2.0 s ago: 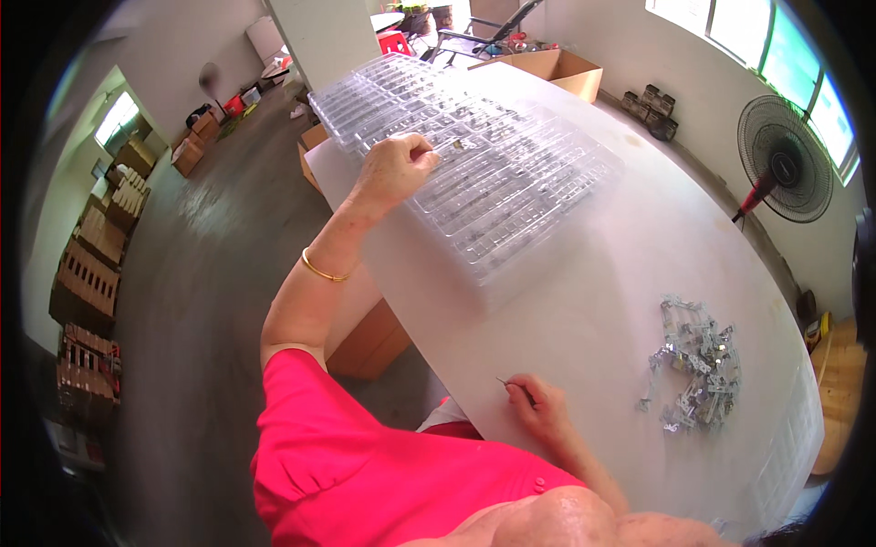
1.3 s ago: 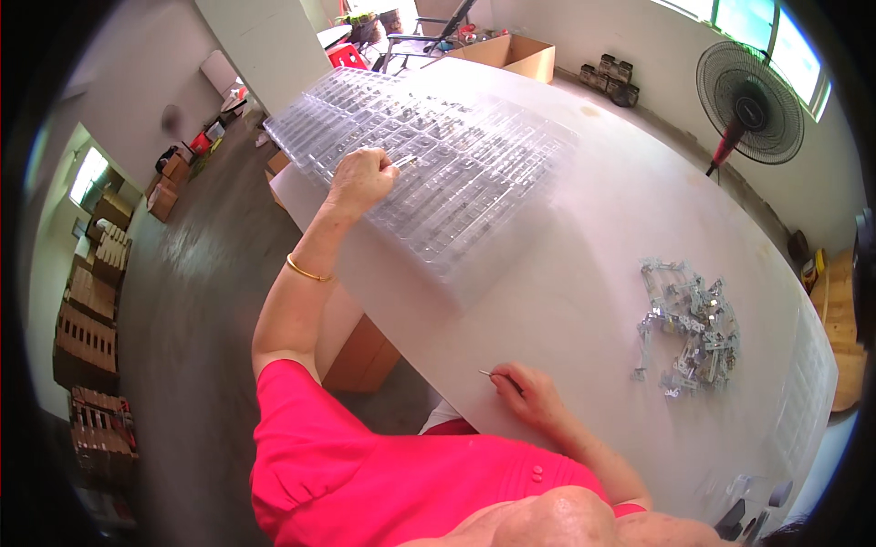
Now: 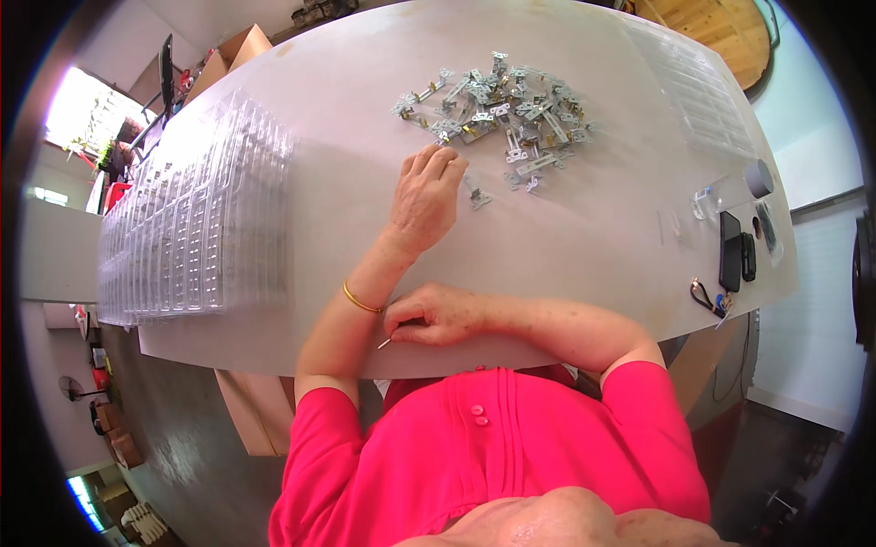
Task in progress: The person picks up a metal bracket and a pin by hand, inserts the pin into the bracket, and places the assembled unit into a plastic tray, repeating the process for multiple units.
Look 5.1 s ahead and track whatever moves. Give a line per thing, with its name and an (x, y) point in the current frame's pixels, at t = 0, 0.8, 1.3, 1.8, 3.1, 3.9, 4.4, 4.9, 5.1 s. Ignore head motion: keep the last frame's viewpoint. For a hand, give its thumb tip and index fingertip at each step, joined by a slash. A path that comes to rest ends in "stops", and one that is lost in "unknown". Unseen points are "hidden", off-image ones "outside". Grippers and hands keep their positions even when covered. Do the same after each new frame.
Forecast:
left hand: (453, 180)/(464, 160) (397, 178)/(393, 162) (402, 182)/(389, 136) (412, 183)/(428, 136) (448, 162)/(447, 151) (458, 168)/(469, 153) (435, 155)/(438, 146) (440, 138)/(426, 129) (430, 141)/(423, 131)

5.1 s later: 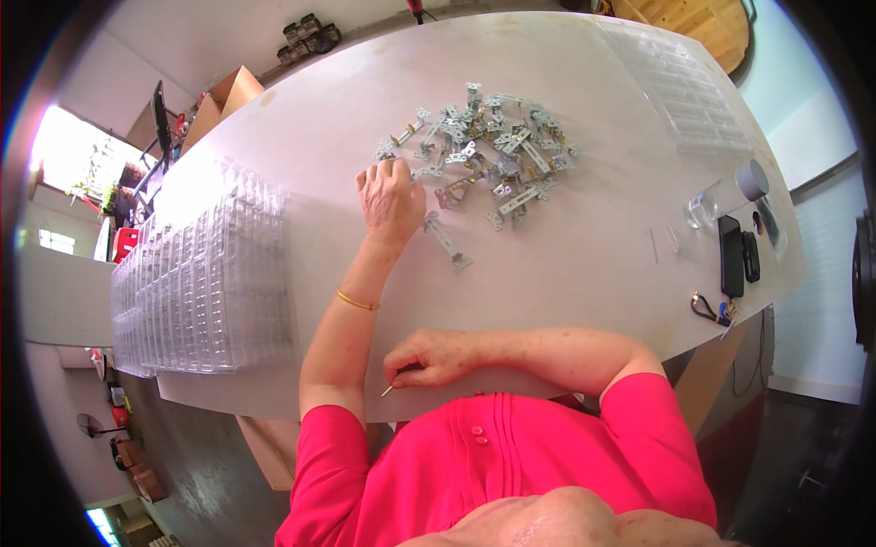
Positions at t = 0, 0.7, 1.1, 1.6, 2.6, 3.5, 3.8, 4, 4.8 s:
silver metal bracket: (445, 241) (445, 241) (445, 241) (445, 241) (445, 241) (445, 241) (445, 241) (445, 241) (416, 232)
silver metal bracket: hidden (456, 183) (379, 144) (368, 166) (368, 173) stops
silver metal bracket: (415, 174) (401, 184) stops
silver metal bracket: (405, 135) (405, 135) (405, 135) (405, 135) hidden (435, 133) hidden hidden hidden
left hand: (414, 185)/(406, 176) (446, 195)/(432, 199) (369, 166)/(368, 175) (374, 169)/(366, 172) (433, 132)/(447, 124) (427, 128)/(436, 129) (428, 121)/(431, 114) (424, 138)/(409, 131) (426, 235)/(409, 223)

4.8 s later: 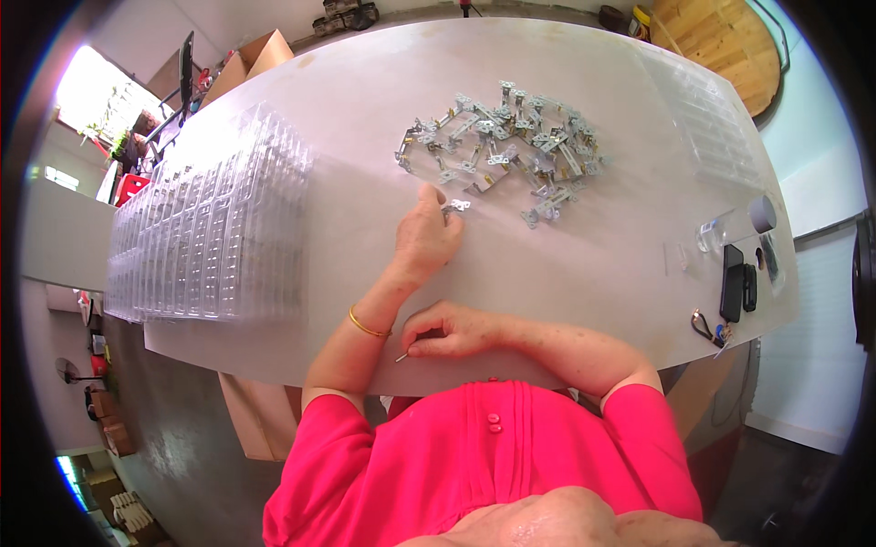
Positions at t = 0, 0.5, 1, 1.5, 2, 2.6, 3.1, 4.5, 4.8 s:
thin metal pin: (402, 357) (499, 200) (489, 218) (487, 221) (517, 204) (491, 220) (484, 219) (529, 196) (513, 206)
silver metal bracket: (449, 209) (460, 213) (469, 216) (477, 223) (481, 224) (473, 217) (486, 231) (483, 214) (453, 226)
left hand: (454, 215)/(439, 202) (459, 208)/(467, 211) (465, 211)/(470, 211) (477, 231)/(474, 221) (475, 225)/(476, 222) (463, 216)/(467, 214) (476, 233)/(476, 230) (467, 221)/(484, 202) (458, 213)/(478, 210)
right hand: (415, 350)/(409, 353) (503, 213)/(501, 214) (495, 230)/(496, 229) (495, 233)/(495, 222) (515, 215)/(516, 214) (498, 229)/(498, 231) (499, 227)/(489, 227) (532, 206)/(524, 207) (514, 217)/(513, 218)

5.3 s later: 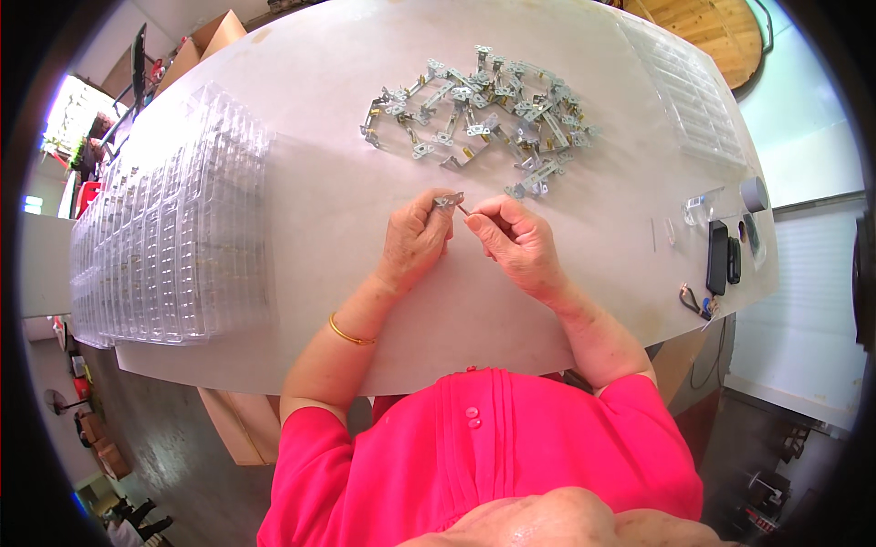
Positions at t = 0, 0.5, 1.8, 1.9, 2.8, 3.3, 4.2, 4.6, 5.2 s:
thin metal pin: (463, 209) (468, 212) (467, 200) (466, 200) (462, 206) (460, 203) (484, 183) stops
silver metal bracket: (446, 204) (455, 209) (445, 201) (444, 202) (462, 219) (459, 214) (466, 186) (465, 185) (441, 166)
left hand: (449, 202)/(460, 201) (442, 208)/(449, 187) (444, 200)/(455, 196) (443, 204)/(452, 195) (455, 223)/(460, 214) (452, 214)/(452, 206) (462, 209)/(467, 189) (462, 211)/(458, 184) (443, 196)/(435, 175)
right hand: (474, 223)/(471, 221) (472, 222)/(476, 213) (478, 213)/(477, 214) (479, 212)/(478, 213) (468, 220)/(467, 214) (467, 211)/(467, 212) (496, 196)/(501, 192) stops

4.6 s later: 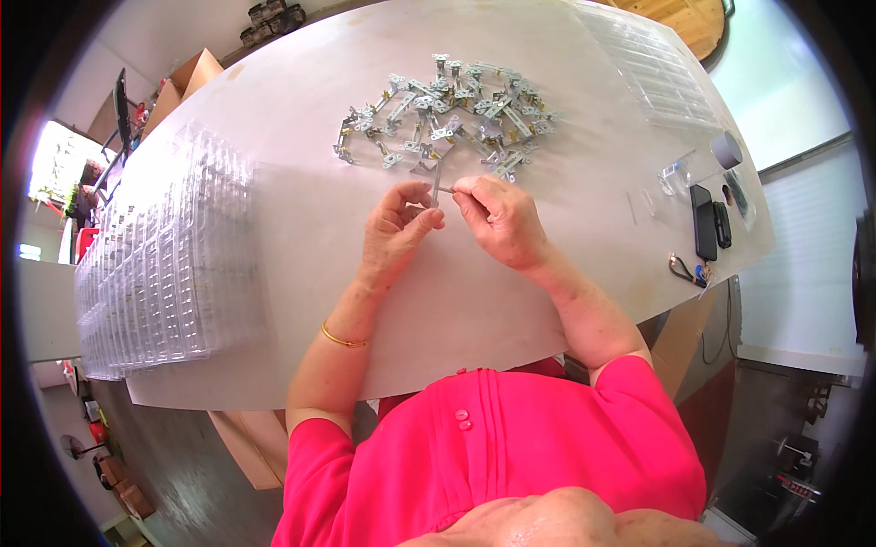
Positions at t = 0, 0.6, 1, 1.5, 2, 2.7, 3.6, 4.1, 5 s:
thin metal pin: (446, 190) (446, 186) (441, 187) (433, 198) (439, 193) (448, 184) (418, 214) (403, 230) (356, 378)
silver metal bracket: (435, 187) (409, 173) (364, 207) (368, 219) (363, 221) (380, 211) (222, 216) (184, 167) (122, 214)
left hand: (435, 212)/(429, 188) (414, 201)/(405, 182) (354, 219)/(358, 222) (357, 235)/(356, 238) (347, 226)/(334, 220) (370, 233)/(363, 232) (235, 248)/(229, 255) (197, 198)/(193, 202) (126, 235)/(126, 236)
right hand: (463, 198)/(462, 191) (460, 193)/(463, 190) (452, 195)/(456, 195) (445, 206)/(448, 205) (452, 197)/(452, 196) (455, 188)/(457, 193) (470, 146)/(470, 148) (417, 232)/(414, 232) (366, 367)/(364, 365)

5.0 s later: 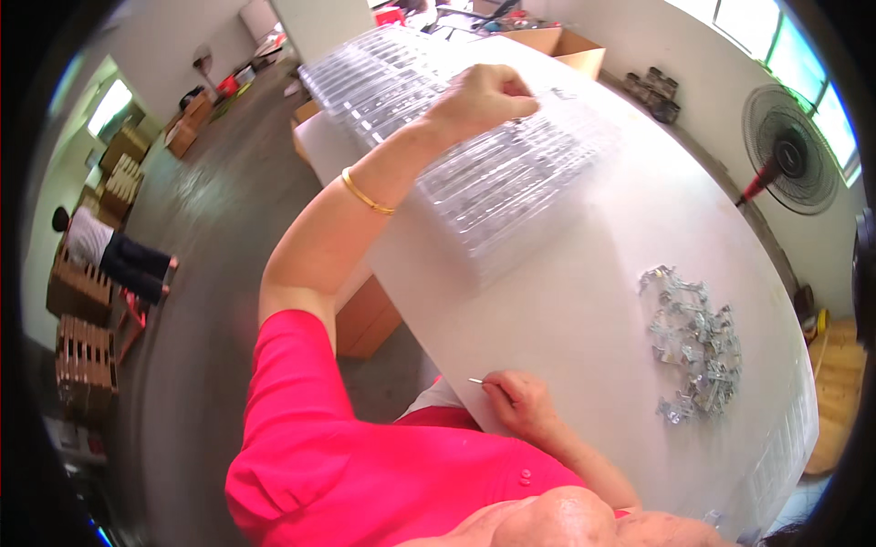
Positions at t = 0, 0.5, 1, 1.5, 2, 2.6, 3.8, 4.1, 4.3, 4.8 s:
thin metal pin: (476, 380) (479, 381) (477, 382) (476, 383) (480, 381) (481, 378) (472, 393) stops
silver metal bracket: (547, 94) (534, 78) (528, 83) (528, 91) hidden hidden hidden hidden hidden hidden
silver metal bracket: (657, 279) (657, 279) (657, 279) (657, 279) (657, 279) (657, 279) (657, 279) (657, 279) (656, 271) (633, 275)
left hand: (533, 107)/(525, 102) (527, 89)/(516, 84) (520, 91)/(511, 85) (518, 99)/(514, 92) (498, 47)/(489, 42) (538, 235)/(524, 239) (634, 288)/(630, 279) (646, 286)/(646, 259) (640, 277)/(639, 260) (608, 279)/(607, 262)
right hand: (492, 385)/(492, 382) (491, 387)/(492, 384) (489, 389)/(491, 385) (488, 390)/(490, 385) (491, 388)/(491, 385) (494, 386)/(494, 383) (486, 408)/(490, 404) (482, 405)/(488, 402) stops

